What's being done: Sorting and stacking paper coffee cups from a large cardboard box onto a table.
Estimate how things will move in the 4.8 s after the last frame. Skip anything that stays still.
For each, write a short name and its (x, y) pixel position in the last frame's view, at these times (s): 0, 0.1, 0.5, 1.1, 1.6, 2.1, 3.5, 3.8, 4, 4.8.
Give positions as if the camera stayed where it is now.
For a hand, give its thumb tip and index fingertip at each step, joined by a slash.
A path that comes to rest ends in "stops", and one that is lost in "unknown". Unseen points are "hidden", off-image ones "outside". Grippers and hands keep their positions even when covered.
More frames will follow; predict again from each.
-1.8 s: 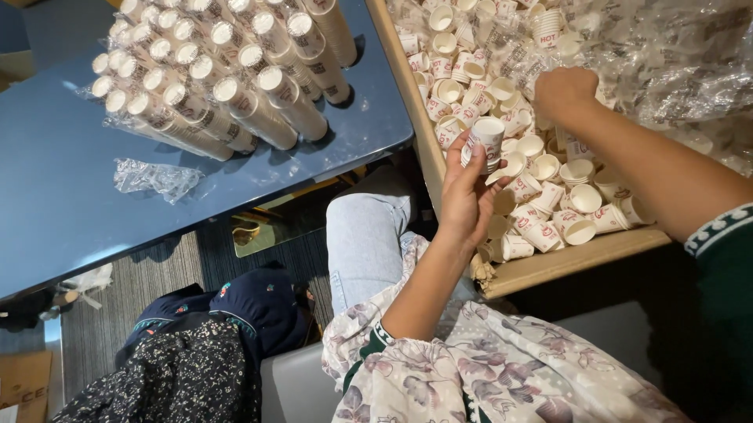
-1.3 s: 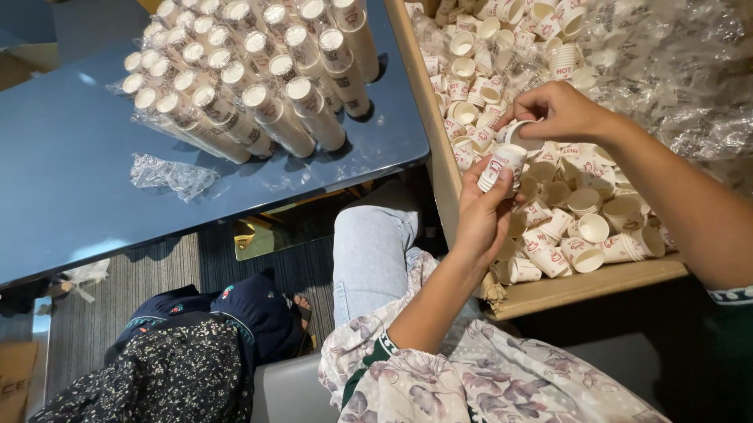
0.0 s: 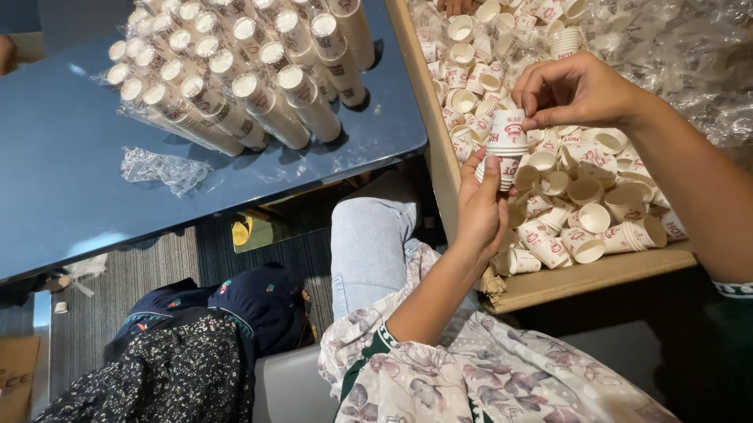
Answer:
tall stack of white paper cups: (501, 165) (498, 163) (504, 157) (508, 161) (505, 158) (527, 163) (519, 164) (522, 167) (526, 168) (519, 162)
left hand: (488, 158)/(490, 147) (484, 158)/(491, 145) (489, 157)/(490, 145) (502, 162)/(493, 152) (495, 160)/(485, 152) (539, 176)/(535, 153) (514, 158)/(528, 151) (519, 162)/(530, 151) (524, 165)/(534, 152) (507, 158)/(524, 152)
right hand: (532, 130)/(533, 118) (531, 137)/(532, 127) (515, 121)/(512, 114) (513, 123)/(524, 118) (549, 105)/(537, 107) (515, 118)/(505, 112) (536, 117)/(532, 121) (542, 157)/(553, 149) (527, 157)/(540, 144) (550, 97)/(537, 107)

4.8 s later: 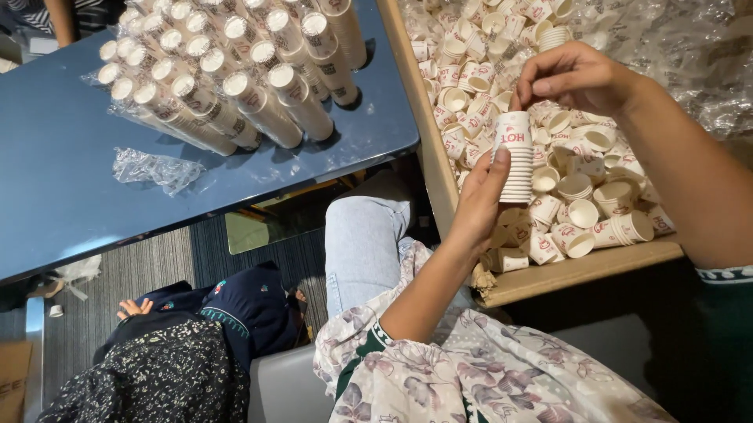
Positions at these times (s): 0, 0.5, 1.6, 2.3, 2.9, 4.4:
left hand: (501, 153)/(517, 147) (505, 153)/(520, 147) (500, 155)/(500, 142) (506, 157)/(504, 137) (506, 158)/(507, 139) (516, 165)/(493, 126)
right hand: (543, 92)/(530, 102) (551, 166)/(562, 149) (563, 77)/(537, 90) (495, 152)/(501, 148) (499, 131)/(505, 132) (552, 124)/(543, 109)

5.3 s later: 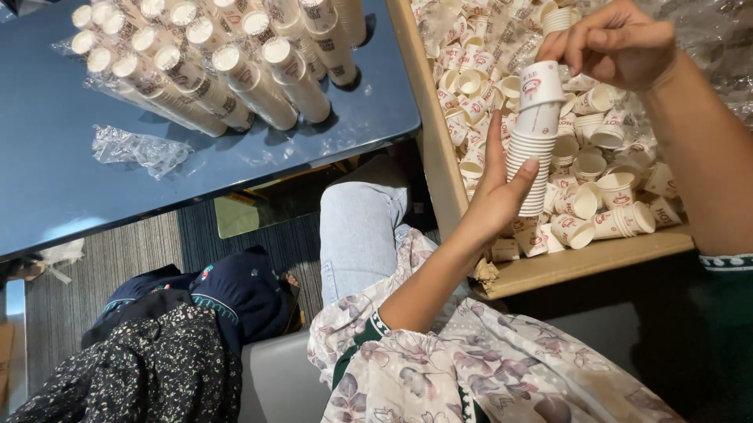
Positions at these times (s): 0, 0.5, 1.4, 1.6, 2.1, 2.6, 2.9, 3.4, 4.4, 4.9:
tall stack of white paper cups: (532, 155) (535, 148) (526, 153) (528, 150) (536, 147) (358, 77) (362, 84) (371, 80) (369, 81) (363, 76)
left hand: (537, 160)/(498, 110) (537, 156)/(515, 106) (528, 160)/(510, 113) (528, 154)/(501, 110) (546, 169)/(507, 105) (390, 105)/(327, 89) (383, 110)/(344, 87) (391, 107)/(354, 85) (391, 109)/(355, 85) (387, 102)/(350, 84)
right hand: (599, 44)/(580, 75) (530, 119)/(534, 111) (556, 75)/(557, 61) (588, 59)/(568, 64) (607, 50)/(582, 76) (601, 9)/(603, 7) (534, 113)/(526, 94) (518, 99)/(520, 83) (395, 43)/(391, 5) (531, 69)/(583, 38)

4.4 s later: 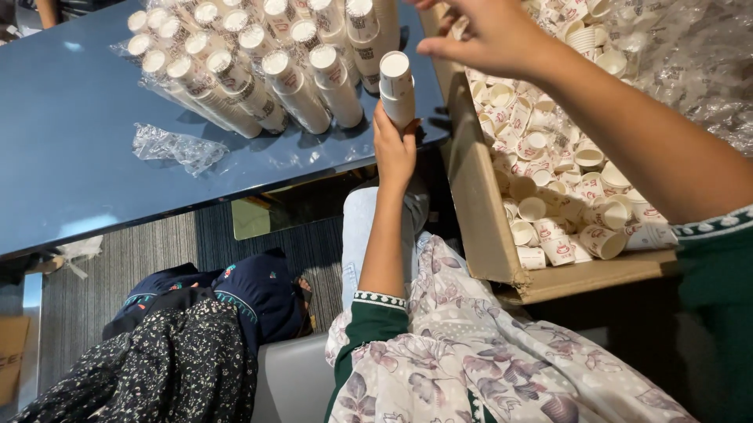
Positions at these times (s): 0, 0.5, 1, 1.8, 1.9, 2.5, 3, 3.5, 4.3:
clear plastic sleeve: hidden hidden hidden hidden hidden (522, 47) (511, 177) (475, 151) (387, 59)
left hand: (415, 119)/(381, 94) (411, 112)/(376, 93) (416, 124)/(360, 106) (416, 130)/(363, 112) (416, 131)/(364, 112) (409, 135)/(361, 122) (434, 129)/(429, 106) (421, 122)/(418, 110) (356, 89)/(364, 101)
right hand: (427, 56)/(424, 20) (554, 85)/(607, 56) (542, 95)/(545, 77) (522, 130)/(513, 99) (523, 130)/(514, 93) (543, 37)/(547, 28) (502, 92)/(500, 68) (439, 88)/(434, 79) (396, 69)/(390, 64)

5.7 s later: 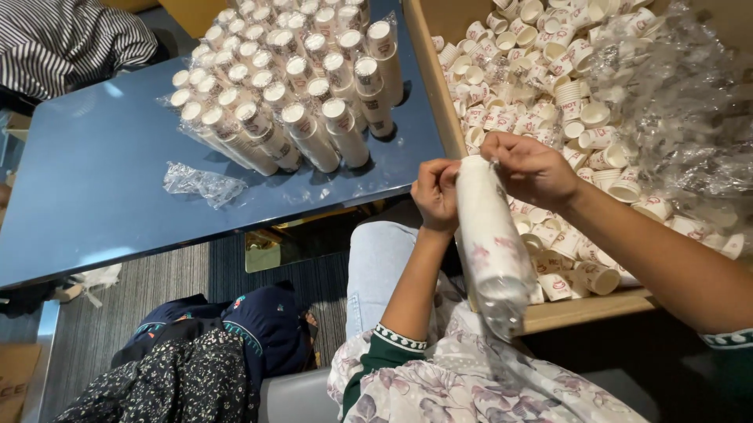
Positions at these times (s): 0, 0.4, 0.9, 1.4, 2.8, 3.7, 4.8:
tall stack of white paper cups: (492, 229) (578, 254) (570, 216) (564, 224) (511, 157) (382, 117) (384, 120)
clear plastic sleeve: (494, 241) (583, 255) (575, 216) (568, 225) (513, 157) (382, 117) (384, 120)
left hand: (451, 165)/(450, 165) (487, 178)/(475, 170) (493, 159)/(496, 156) (508, 164)/(513, 168) (525, 180)/(488, 141) (400, 137)/(368, 138) (556, 254)/(555, 248)
right hand: (499, 146)/(490, 160) (515, 165)/(503, 183) (556, 111)/(541, 127) (533, 125)/(524, 138) (512, 133)/(503, 149) (540, 107)/(534, 110) (529, 125)/(528, 120)

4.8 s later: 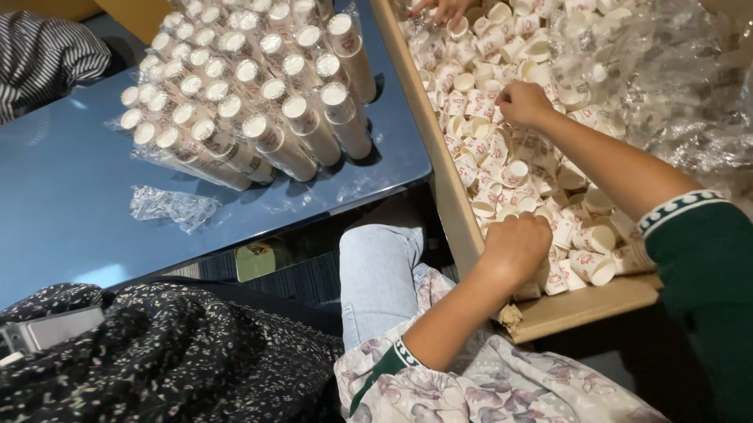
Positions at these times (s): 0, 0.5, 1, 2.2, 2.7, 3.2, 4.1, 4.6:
short stack of white paper cups: hidden hidden (531, 189) (535, 195) (524, 197) (515, 188) (530, 184) (528, 170)
left hand: (534, 239)/(533, 232) (535, 231)/(532, 222) (540, 208)/(516, 171) (556, 206)/(524, 181) (541, 205)/(512, 182) (524, 194)/(501, 170) (540, 197)/(517, 174) (540, 183)/(516, 165)
right hand: (501, 106)/(499, 102) (491, 134)/(494, 131) (534, 127)/(523, 131) (598, 180)/(602, 180) (548, 182)/(555, 168) (561, 185)/(538, 166) (540, 185)/(535, 149) (534, 138)/(540, 117)

